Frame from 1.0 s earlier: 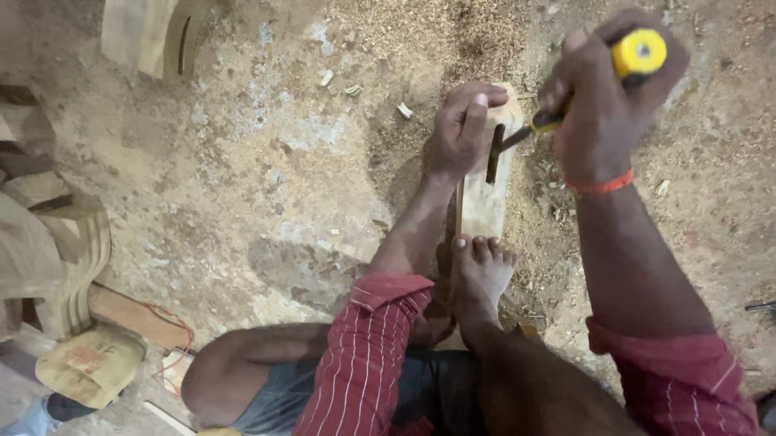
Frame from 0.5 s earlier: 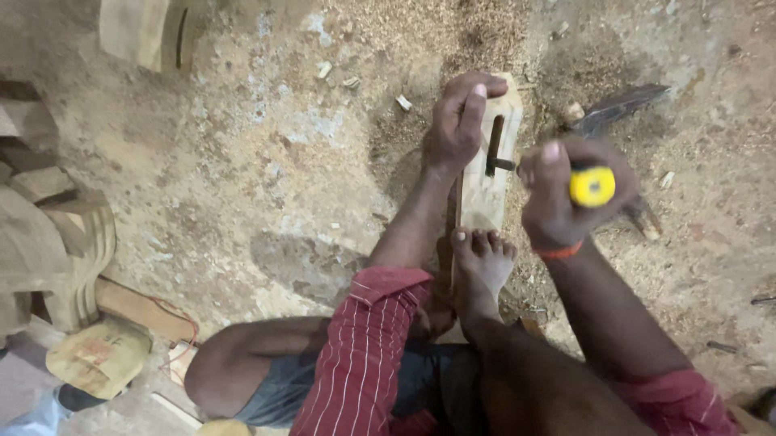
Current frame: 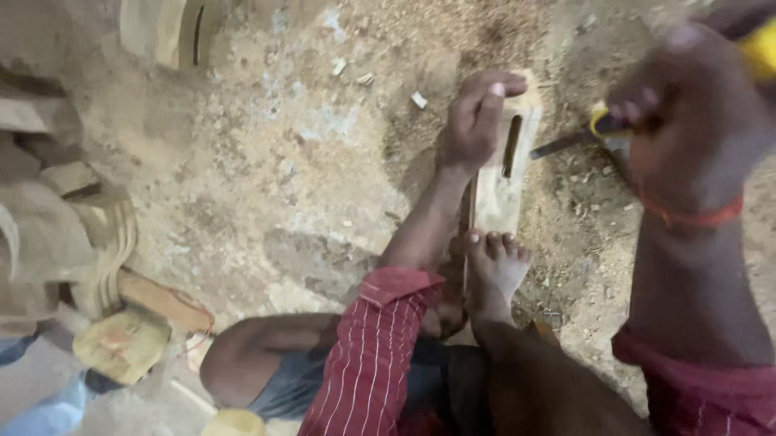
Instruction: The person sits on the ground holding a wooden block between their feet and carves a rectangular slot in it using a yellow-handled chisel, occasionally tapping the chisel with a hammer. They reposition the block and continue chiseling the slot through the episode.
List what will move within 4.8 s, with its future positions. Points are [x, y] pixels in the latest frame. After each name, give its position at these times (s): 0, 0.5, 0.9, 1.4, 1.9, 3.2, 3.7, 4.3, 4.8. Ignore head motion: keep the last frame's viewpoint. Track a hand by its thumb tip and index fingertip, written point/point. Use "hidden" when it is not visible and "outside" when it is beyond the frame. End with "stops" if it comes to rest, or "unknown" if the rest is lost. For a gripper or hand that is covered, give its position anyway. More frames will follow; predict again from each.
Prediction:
yellow and black handled chisel: [618, 115] [568, 169] [538, 178] [550, 120] hidden [525, 100] [550, 86] [543, 94] [567, 130]
right hand: [652, 51]/[659, 58] [612, 141]/[640, 136] [531, 159]/[548, 162] [532, 92]/[537, 81] unknown

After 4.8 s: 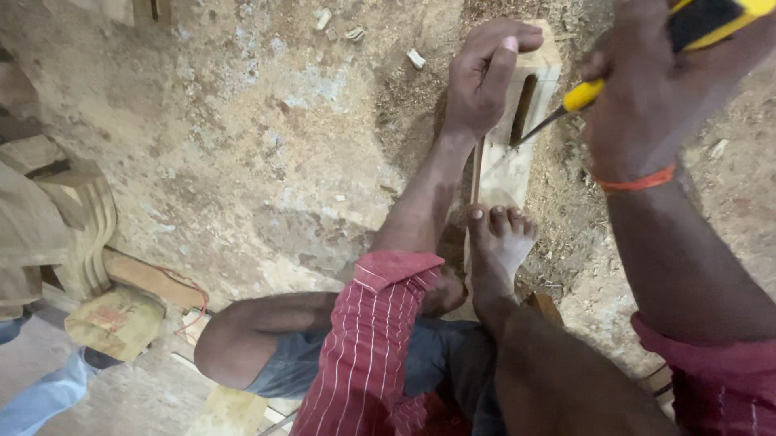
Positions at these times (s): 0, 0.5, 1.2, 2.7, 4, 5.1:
yellow and black handled chisel: [592, 90] [596, 101] [568, 106] [543, 209] [594, 203] [622, 159]
left hand: [508, 43]/[533, 43] [509, 42]/[534, 42] [511, 44]/[535, 41] [510, 45]/[535, 42] [634, 204]/[608, 190] [528, 71]/[543, 52]
right hand: [647, 8]/[669, 7] [657, 25]/[693, 30] [613, 70]/[652, 39] [536, 252]/[538, 255] [612, 237]/[621, 190] [475, 256]/[481, 223]

